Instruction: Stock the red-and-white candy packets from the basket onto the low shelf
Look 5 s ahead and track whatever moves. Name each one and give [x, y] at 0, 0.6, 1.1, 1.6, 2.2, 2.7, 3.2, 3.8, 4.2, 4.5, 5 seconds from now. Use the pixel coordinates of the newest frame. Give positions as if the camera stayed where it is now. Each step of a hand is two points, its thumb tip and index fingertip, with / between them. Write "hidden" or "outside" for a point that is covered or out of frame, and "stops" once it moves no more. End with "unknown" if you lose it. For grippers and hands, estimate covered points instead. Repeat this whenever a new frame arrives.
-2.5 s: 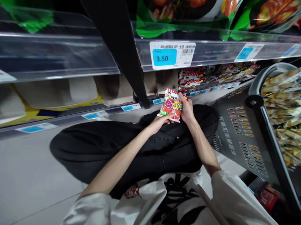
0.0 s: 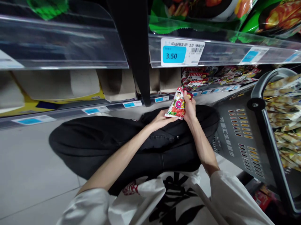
red-and-white candy packet: [178, 104] [182, 113] [169, 102] [175, 97] [175, 96] [175, 98] stops
left hand: [178, 119]/[178, 113] [177, 121]/[179, 114] [172, 108]/[169, 102] [176, 111]/[171, 103] [176, 111]/[172, 106] [177, 113]/[173, 109] stops
right hand: [184, 90]/[182, 96] [181, 89]/[176, 95] [181, 91]/[175, 94] [182, 91]/[180, 93] [184, 91]/[181, 94] [185, 90]/[180, 94] [188, 90]/[180, 93] [189, 91]/[184, 91] [193, 90]/[184, 90] [193, 89]/[183, 90] [187, 90]/[181, 92]

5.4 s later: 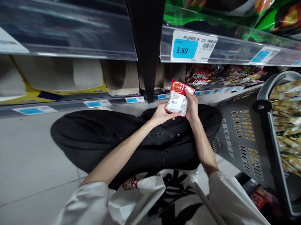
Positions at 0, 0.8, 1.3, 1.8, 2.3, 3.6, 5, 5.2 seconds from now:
left hand: [180, 115]/[176, 111] [179, 116]/[177, 114] [179, 116]/[176, 114] [180, 117]/[178, 117] [180, 116]/[179, 115] [180, 113]/[180, 116] [182, 113]/[179, 120] [181, 113]/[179, 120]
right hand: [186, 90]/[183, 92] [181, 93]/[179, 95] [181, 93]/[179, 94] [181, 93]/[180, 96] [182, 93]/[181, 94] [188, 89]/[183, 91] [191, 89]/[184, 92] [191, 89]/[184, 92]

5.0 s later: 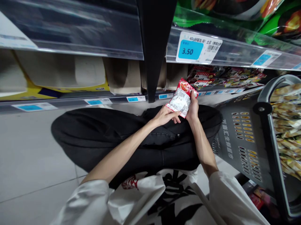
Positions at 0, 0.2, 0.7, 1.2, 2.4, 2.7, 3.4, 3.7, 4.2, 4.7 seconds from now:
left hand: [183, 113]/[180, 120] [182, 113]/[180, 120] [180, 113]/[178, 120] [181, 111]/[179, 119] [180, 109]/[181, 103] [179, 108]/[178, 100] [173, 104]/[177, 95] [174, 107]/[181, 101] [178, 114]/[185, 114] [178, 117]/[184, 119]
right hand: [192, 90]/[185, 93] [192, 90]/[186, 93] [191, 90]/[183, 94] [198, 91]/[185, 91] [202, 91]/[191, 90] [201, 90]/[190, 89] [186, 91]/[182, 88] [189, 91]/[178, 88] [199, 89]/[185, 87] [191, 90]/[182, 89]

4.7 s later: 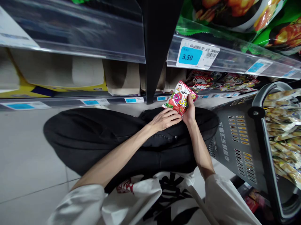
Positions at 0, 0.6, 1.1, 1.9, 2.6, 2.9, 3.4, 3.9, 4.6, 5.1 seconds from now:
red-and-white candy packet: [181, 99] [179, 100] [175, 103] [182, 101] stops
left hand: [176, 119]/[182, 121] [177, 120]/[181, 121] [180, 124]/[178, 125] [175, 108]/[173, 97] [175, 112]/[172, 97] [174, 112]/[172, 97] [174, 109]/[174, 97] [173, 111]/[174, 97] [174, 110]/[174, 96] [174, 111]/[178, 97]
right hand: [189, 93]/[181, 92] [189, 94]/[183, 93] [183, 95]/[182, 96] [191, 94]/[185, 94] [190, 94]/[186, 95] [190, 94]/[185, 94] [190, 93]/[184, 93] [190, 93]/[184, 93] [194, 94]/[186, 93] [191, 98]/[189, 96]

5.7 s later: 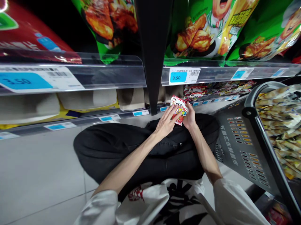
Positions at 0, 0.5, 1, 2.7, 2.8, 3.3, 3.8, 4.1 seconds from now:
red-and-white candy packet: [179, 110] [176, 111] [168, 108] [177, 110] [176, 110] [176, 110] [177, 108] [182, 107]
left hand: [173, 121]/[183, 112] [174, 120]/[179, 107] [173, 115]/[172, 105] [182, 127]/[180, 124] [182, 127]/[180, 125] [181, 127]/[179, 125] [179, 125]/[177, 123] [178, 117]/[172, 111]
right hand: [186, 102]/[182, 102] [185, 100]/[177, 102] [177, 108]/[179, 102] [192, 100]/[182, 102] [190, 100]/[181, 102] [186, 101]/[182, 104] [186, 102]/[182, 104] [192, 101]/[187, 102]

